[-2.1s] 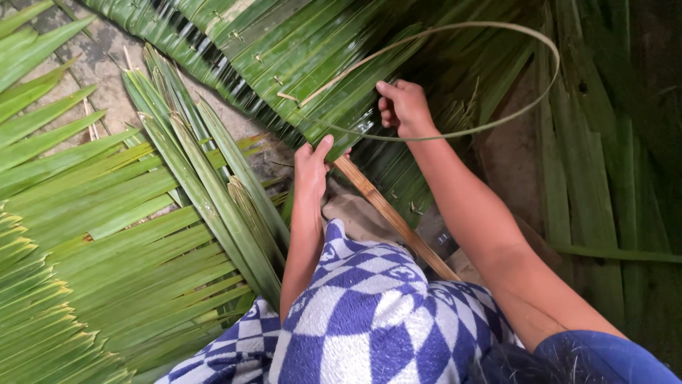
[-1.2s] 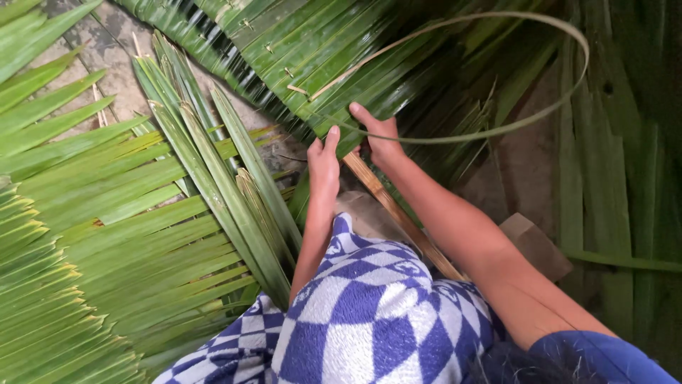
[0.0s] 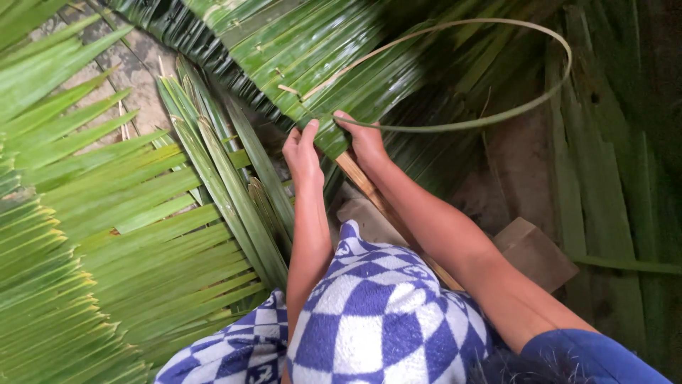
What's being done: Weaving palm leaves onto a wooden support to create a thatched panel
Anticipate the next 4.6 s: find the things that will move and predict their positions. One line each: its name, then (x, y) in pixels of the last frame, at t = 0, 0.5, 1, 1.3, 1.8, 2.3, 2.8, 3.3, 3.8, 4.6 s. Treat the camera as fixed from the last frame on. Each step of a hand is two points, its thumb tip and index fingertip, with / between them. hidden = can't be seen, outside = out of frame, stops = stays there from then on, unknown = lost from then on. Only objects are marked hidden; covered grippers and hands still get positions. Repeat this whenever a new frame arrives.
thin stitching strip: (563, 43) (543, 65) (556, 26) (552, 36) (541, 62) (564, 11) (540, 8) (545, 32) (550, 23) (548, 30)
palm leaf thatch panel on wooden slat: (314, 53) (314, 57) (326, 46) (312, 52) (315, 49) (311, 52) (310, 57) (311, 60) (310, 64) (310, 68)
left hand: (314, 123)/(313, 122) (305, 126)/(300, 124) (293, 53)/(298, 48) (314, 118)/(312, 108) (318, 110)/(304, 103) (316, 121)/(312, 110) (306, 130)/(308, 123) (308, 120)/(321, 118) (311, 116)/(324, 116) (316, 122)/(327, 124)

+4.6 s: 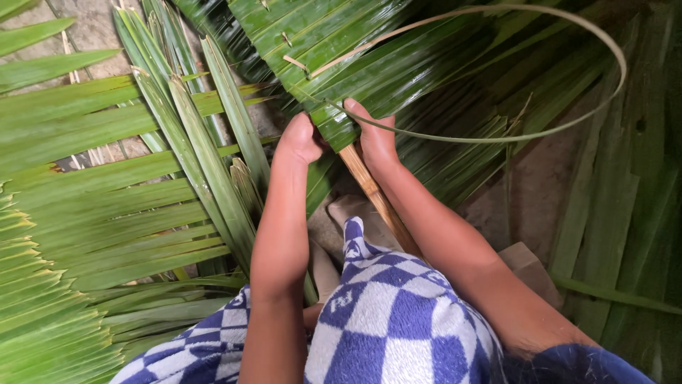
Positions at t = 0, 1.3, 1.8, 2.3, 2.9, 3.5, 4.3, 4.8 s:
thin stitching strip: (616, 49) (616, 50) (617, 56) (614, 58) (614, 59) (602, 54) (585, 50) (635, 35)
palm leaf thatch panel on wooden slat: (326, 38) (327, 41) (328, 42) (326, 42) (323, 47) (324, 36) (326, 30) (330, 9)
left hand: (321, 103)/(334, 107) (328, 103)/(341, 110) (330, 105)/(341, 115) (332, 103)/(344, 112) (325, 102)/(340, 104) (306, 107)/(318, 90) (312, 96)/(309, 91) (340, 107)/(338, 101)

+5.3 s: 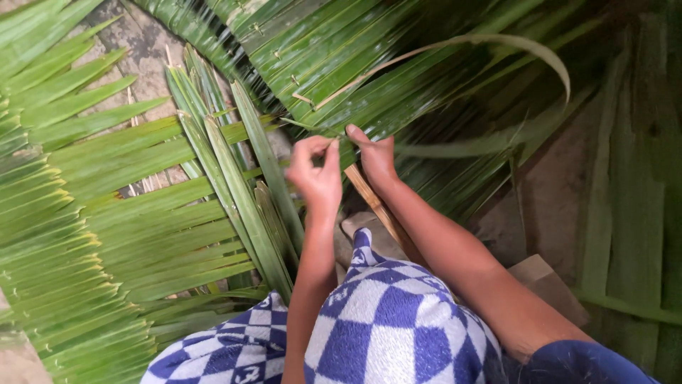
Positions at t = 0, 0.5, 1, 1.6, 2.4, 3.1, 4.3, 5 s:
thin stitching strip: (549, 58) (403, 43) (259, 99) (308, 84) (408, 24) stops
palm leaf thatch panel on wooden slat: (328, 62) (325, 60) (324, 60) (330, 54) (344, 57) (326, 53) (321, 60) (328, 62)
left hand: (332, 143)/(328, 146) (176, 65)/(174, 60) (203, 67)/(213, 52) (295, 62)/(288, 66) (343, 141)/(338, 138) (293, 125)/(288, 117) (296, 109)/(302, 112) (295, 133)/(300, 131)
right hand: (349, 131)/(363, 121) (347, 134)/(351, 127) (347, 134)/(352, 126) (347, 130)/(350, 125) (388, 136)/(391, 136) (412, 44)/(400, 29) (385, 65)/(386, 53) (378, 159)/(379, 167)

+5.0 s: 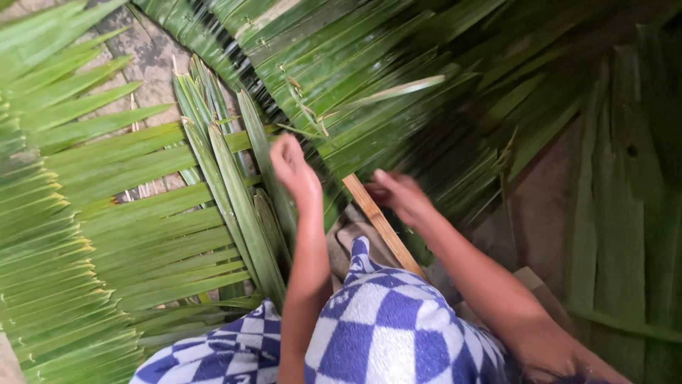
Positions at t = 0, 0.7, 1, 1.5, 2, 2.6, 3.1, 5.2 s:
thin stitching strip: (421, 84) (349, 182) (338, 122) (265, 138) (277, 105) (286, 149) (288, 105) outside
palm leaf thatch panel on wooden slat: (332, 73) (351, 78) (355, 75) (353, 79) (356, 80) (359, 82) (355, 82) (361, 77)
left hand: (299, 141)/(305, 139) (366, 207)/(368, 220) (275, 213)/(302, 172) (327, 142)/(327, 141) (347, 142)/(342, 142) (354, 171)/(360, 161) (350, 163)/(353, 167) unknown
right hand: (380, 166)/(380, 174) (357, 158)/(358, 173) (357, 159)/(362, 172) (355, 161)/(357, 176) (356, 158)/(356, 177) (356, 160)/(352, 180) (352, 164)/(357, 178) (356, 166)/(358, 174)

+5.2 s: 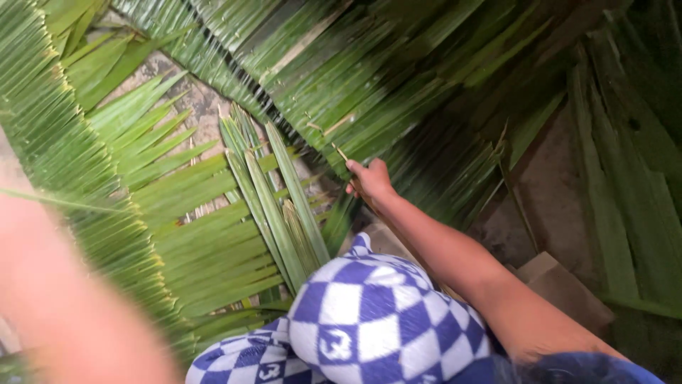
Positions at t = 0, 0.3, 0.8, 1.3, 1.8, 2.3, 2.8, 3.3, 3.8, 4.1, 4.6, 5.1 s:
thin stitching strip: (64, 203) (312, 179) (281, 141) (231, 135) (241, 147) (245, 159) (216, 64) (216, 64) (216, 64) (216, 64) (216, 64) (345, 65)
palm leaf thatch panel on wooden slat: (341, 87) (335, 86) (337, 89) (342, 93) (341, 90) (333, 93) (331, 80) (320, 82) (324, 84) (324, 84) (328, 81) (323, 78)
left hand: outside/(10, 116) (286, 74)/(287, 79) (340, 154)/(338, 146) (292, 179)/(314, 186) (330, 152)/(346, 173) (329, 166)/(348, 182) (294, 140)/(285, 136) (301, 121)/(308, 119) (310, 126)/(310, 126) (308, 127)/(307, 133) (306, 125)/(306, 132) (331, 160)/(335, 152)
right hand: (349, 163)/(354, 171) (348, 164)/(351, 171) (348, 161)/(351, 173) (348, 160)/(351, 174) (347, 168)/(356, 180) (346, 167)/(354, 182) (393, 108)/(401, 103) (369, 85)/(366, 82) (377, 89)/(362, 77) (368, 78)/(356, 75) (361, 111)/(344, 97) (341, 154)/(336, 171)

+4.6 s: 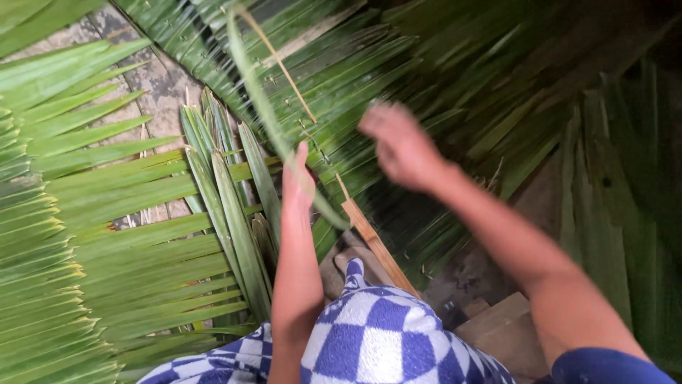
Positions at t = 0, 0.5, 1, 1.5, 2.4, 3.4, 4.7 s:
thin stitching strip: (256, 91) (411, 110) (372, 106) (300, 108) (301, 106) (285, 94) (285, 94)
left hand: (303, 138)/(298, 143) (326, 181)/(331, 173) (331, 175)/(328, 164) (327, 160)/(327, 160) (326, 161)/(327, 160) (300, 155)/(295, 147) (311, 102)/(309, 100)
right hand: (377, 141)/(363, 123) (359, 190)/(347, 205) (356, 197)/(352, 216) (346, 201)/(345, 221) (344, 206)/(346, 230) (402, 202)/(398, 201) (353, 161)/(351, 165)

